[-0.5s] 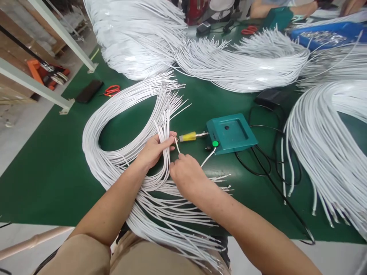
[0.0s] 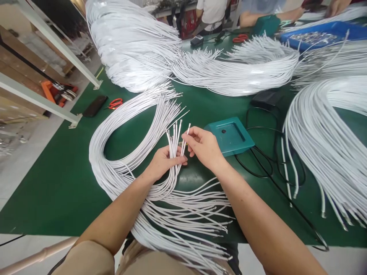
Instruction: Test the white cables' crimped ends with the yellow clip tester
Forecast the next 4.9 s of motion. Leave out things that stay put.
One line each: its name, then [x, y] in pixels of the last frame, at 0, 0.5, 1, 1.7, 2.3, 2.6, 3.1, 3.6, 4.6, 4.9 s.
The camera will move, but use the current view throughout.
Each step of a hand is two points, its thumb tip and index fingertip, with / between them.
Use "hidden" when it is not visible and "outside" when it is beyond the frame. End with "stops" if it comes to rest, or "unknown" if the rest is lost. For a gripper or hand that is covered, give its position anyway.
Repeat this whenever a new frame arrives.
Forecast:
bunch of white cables: [173, 155] [167, 155] [164, 153] [165, 152] [168, 154] [166, 152] [167, 153] [167, 154] [166, 151] [165, 152]
white cable: [184, 144] [178, 162] stops
left hand: [184, 157]/[182, 152] [180, 152]/[172, 149] [178, 149]/[169, 148] [179, 149]/[174, 148] [182, 152]/[173, 150] [178, 150]/[175, 142] [178, 152]/[178, 137] [180, 152]/[181, 141] [178, 149]/[177, 138] [179, 149]/[176, 141]
right hand: [184, 133]/[186, 138] [175, 140]/[179, 145] [177, 141]/[177, 145] [178, 142]/[178, 143] [179, 138]/[186, 150] [179, 139]/[180, 145] [177, 144]/[177, 145] [180, 147]/[185, 150] [191, 143]/[188, 143] [186, 137]/[185, 140]

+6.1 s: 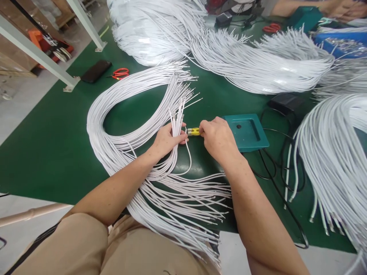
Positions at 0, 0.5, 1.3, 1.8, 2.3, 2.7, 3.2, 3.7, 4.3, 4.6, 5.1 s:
left hand: [188, 136]/[185, 125] [189, 139]/[187, 128] [187, 133]/[187, 127] [193, 139]/[189, 134] [196, 139]/[185, 135] [194, 137]/[184, 133] [190, 135]/[191, 126] [191, 136]/[186, 127] [191, 137]/[188, 128] [188, 134]/[185, 126] [188, 133]/[188, 129]
right hand: [209, 132]/[201, 134] [214, 123]/[214, 116] [179, 171]/[182, 176] [194, 127]/[192, 131] [196, 118]/[193, 131] [196, 124]/[192, 133] [195, 129]/[192, 135] [208, 131]/[203, 132] [213, 125]/[210, 119] [220, 122]/[221, 111] [184, 168]/[186, 174]

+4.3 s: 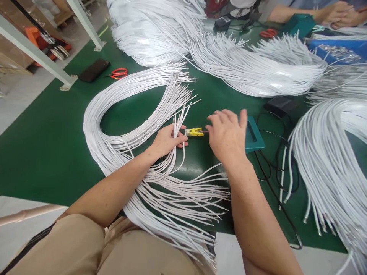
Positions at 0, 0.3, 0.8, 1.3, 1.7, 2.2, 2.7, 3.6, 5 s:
white cable: hidden hidden hidden [190, 143] [187, 155] stops
left hand: [189, 138]/[186, 129] [186, 135]/[183, 126] [185, 134]/[185, 130] [190, 140]/[185, 135] [192, 144]/[183, 136] [189, 136]/[177, 134] [190, 138]/[180, 135] [188, 136]/[186, 126] [192, 139]/[189, 128]
right hand: [210, 126]/[208, 121] [217, 123]/[218, 113] [181, 169]/[183, 175] [193, 127]/[194, 134] [189, 129]/[191, 132] [189, 128]/[191, 134] [193, 124]/[191, 135] [194, 131]/[191, 133] [192, 129]/[192, 133]

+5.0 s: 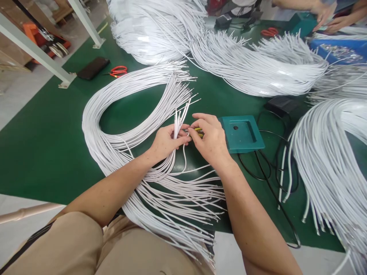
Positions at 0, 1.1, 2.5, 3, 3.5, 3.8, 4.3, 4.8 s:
left hand: [191, 138]/[189, 127] [187, 136]/[185, 126] [184, 132]/[185, 129] [190, 141]/[182, 135] [191, 140]/[180, 136] [190, 138]/[180, 136] [189, 136]/[191, 126] [188, 135]/[185, 125]
right hand: [192, 128]/[191, 132] [206, 133]/[199, 135] [182, 164]/[183, 172] [190, 130]/[190, 136] [192, 118]/[190, 134] [194, 124]/[192, 135] [193, 129]/[189, 135] [205, 130]/[202, 133]

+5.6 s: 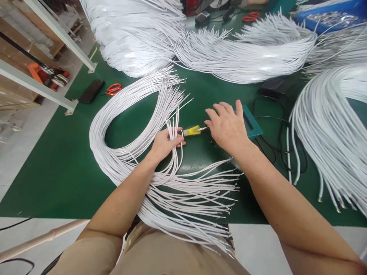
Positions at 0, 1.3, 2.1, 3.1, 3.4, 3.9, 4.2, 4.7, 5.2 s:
white cable: hidden [182, 145] [187, 153] [185, 152] [186, 153] [186, 152] [187, 152] [183, 150] hidden
left hand: [185, 137]/[182, 129] [182, 135]/[172, 133] [188, 139]/[177, 137] [185, 138]/[184, 130] [185, 137]/[183, 128] [185, 138]/[182, 130] [186, 139]/[184, 130] [181, 136]/[177, 126] [183, 137]/[183, 130]
right hand: [210, 119]/[209, 110] [186, 135]/[185, 136] [188, 127]/[194, 140] [189, 134]/[189, 137] [202, 130]/[198, 130] [204, 130]/[199, 131] [203, 126]/[200, 122] [191, 137]/[189, 133] [186, 141]/[189, 152]

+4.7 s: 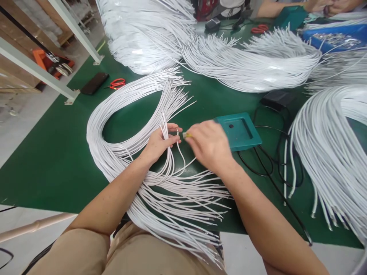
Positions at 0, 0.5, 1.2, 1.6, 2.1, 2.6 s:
bunch of white cables: [167, 139] [172, 140] [173, 143] [172, 144] [172, 145] [170, 141]
left hand: [180, 137]/[177, 127] [182, 138]/[182, 131] [187, 142]/[175, 141] [188, 142]/[177, 142] [186, 143]/[179, 139] [183, 140]/[184, 131]
right hand: [190, 139]/[188, 135] [184, 143]/[186, 154] [183, 133]/[184, 136] [188, 127]/[189, 138] [188, 128]/[185, 138] [187, 135]/[188, 139]

